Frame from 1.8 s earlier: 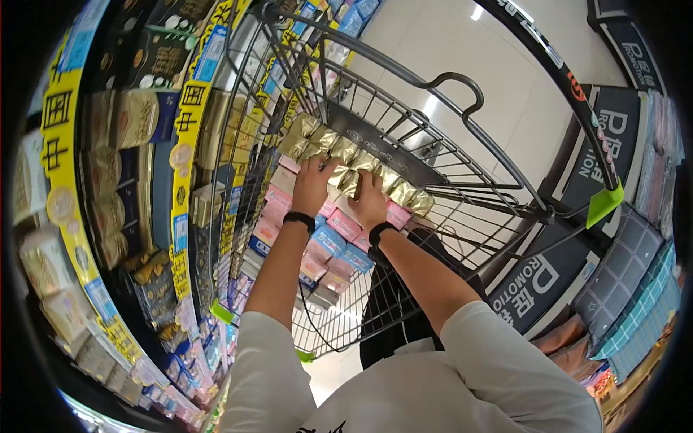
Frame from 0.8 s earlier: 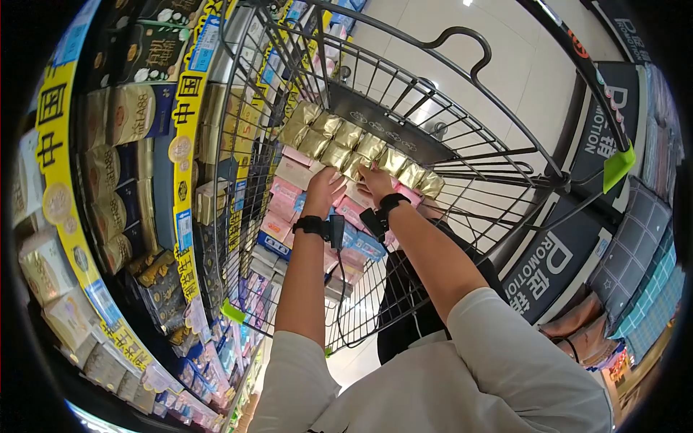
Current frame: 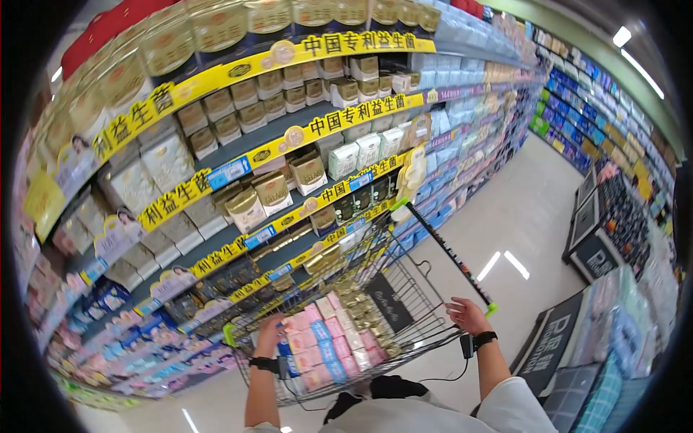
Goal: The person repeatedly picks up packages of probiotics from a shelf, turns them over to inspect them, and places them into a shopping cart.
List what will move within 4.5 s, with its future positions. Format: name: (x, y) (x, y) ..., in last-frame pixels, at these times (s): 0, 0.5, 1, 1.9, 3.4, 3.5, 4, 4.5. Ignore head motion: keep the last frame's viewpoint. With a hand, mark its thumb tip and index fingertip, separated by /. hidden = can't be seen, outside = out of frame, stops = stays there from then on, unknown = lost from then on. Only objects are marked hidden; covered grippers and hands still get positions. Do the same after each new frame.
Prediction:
gold and white probiotic pack: (315, 91) (315, 91) (342, 91) (348, 208) (342, 403) (343, 403) (332, 383) (323, 394)
left hand: (277, 319)/(282, 314) (314, 216)/(311, 205) (334, 91)/(323, 95) (335, 214)/(337, 210) outside outside (302, 411)/(302, 400) (299, 405)/(295, 386)
right hand: (462, 300)/(451, 301) (459, 184)/(449, 185) (369, 88)/(366, 77) (387, 191)/(380, 182) (352, 384)/(340, 382) (346, 390)/(332, 385) (375, 388)/(369, 382) (369, 424)/(369, 422)

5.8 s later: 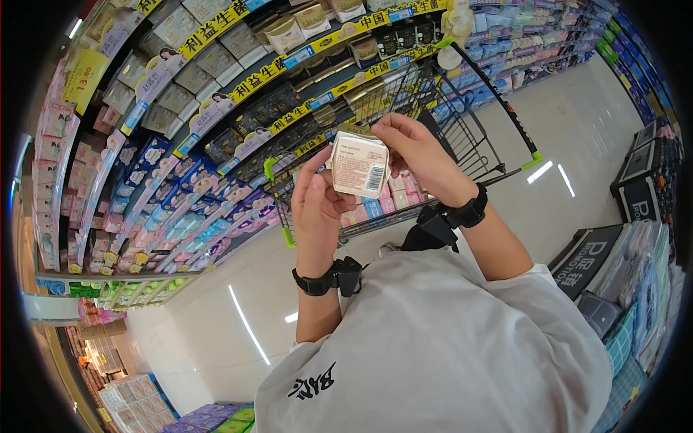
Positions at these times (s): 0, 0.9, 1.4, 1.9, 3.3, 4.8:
gold and white probiotic pack: (360, 165) (350, 173) (364, 155) (381, 131) (408, 187) (417, 196)
left hand: (313, 174)/(329, 150) (328, 178)/(350, 177) (335, 166)/(353, 153) (384, 142)/(369, 123) (407, 168)/(404, 172) outside
right hand: (376, 129)/(375, 141) (364, 140)/(368, 151) (380, 135)/(382, 141) (403, 130)/(401, 126) (411, 174)/(412, 175) outside

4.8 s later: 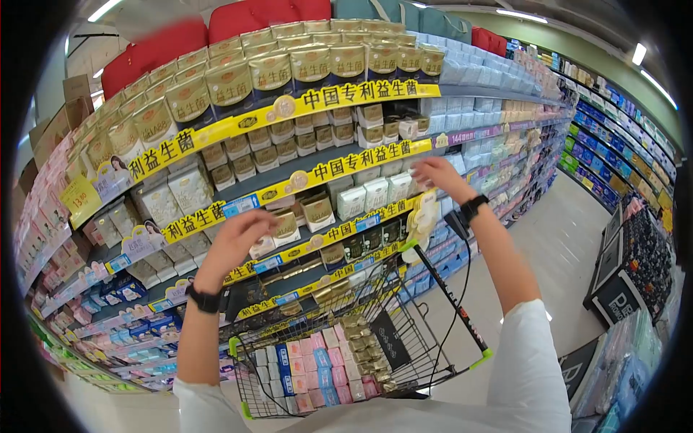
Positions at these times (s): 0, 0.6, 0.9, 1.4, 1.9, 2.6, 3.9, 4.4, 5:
gold and white probiotic pack: (370, 115) (376, 115) (381, 112) (406, 115) (361, 280) (239, 424) (517, 359) (506, 341) (455, 381)
gold and white probiotic pack: (370, 135) (374, 134) (368, 132) (364, 121) (326, 286) (246, 414) (474, 369) (470, 356) (429, 406)
left hand: (266, 224)/(274, 223) (379, 138)/(361, 132) (372, 141)/(354, 127) (366, 131)/(346, 113) (320, 291)/(307, 257) (250, 420)/(225, 389) (461, 379)/(461, 343) (464, 374)/(449, 339) (427, 423)/(377, 398)
right hand: (418, 165)/(413, 169) (375, 121)/(377, 107) (377, 122)/(380, 107) (401, 125)/(412, 115) (370, 267)/(366, 252) outside/(286, 380) (488, 374)/(509, 325) (508, 342)/(481, 313) (457, 384)/(424, 338)

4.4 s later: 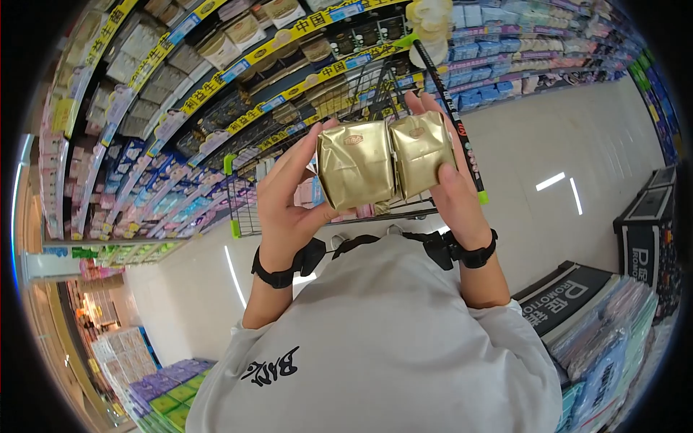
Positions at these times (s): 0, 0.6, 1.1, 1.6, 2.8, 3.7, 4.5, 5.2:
gold and white probiotic pack: (422, 154) (307, 190) (248, 199) (278, 182) (272, 181) (269, 201) (363, 199) (371, 203)
gold and white probiotic pack: (355, 165) (247, 228) (226, 250) (228, 231) (252, 196) (247, 195) (351, 192) (363, 187)
left hand: (359, 200)/(320, 121) (242, 259)/(218, 200) (239, 266)/(188, 230) (250, 253)/(193, 204) (233, 195)/(257, 189) (251, 193)/(264, 187) (345, 191)/(358, 190) (360, 186)/(369, 185)
right hand: (449, 167)/(424, 101) (307, 209)/(305, 121) (270, 227)/(235, 163) (290, 204)/(262, 133) (272, 173)/(281, 167) (267, 196)/(280, 195) (363, 204)/(370, 205) (369, 206)/(378, 202)

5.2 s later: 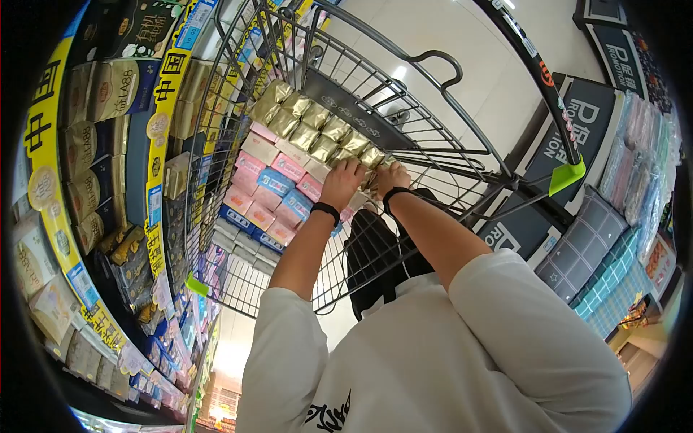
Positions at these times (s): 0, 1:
gold and white probiotic pack: (378, 180) (365, 190)
gold and white probiotic pack: (361, 179) (347, 208)
left hand: (354, 177)/(363, 166) (335, 189)/(334, 182)
right hand: (380, 187)/(384, 171) (365, 187)/(361, 180)

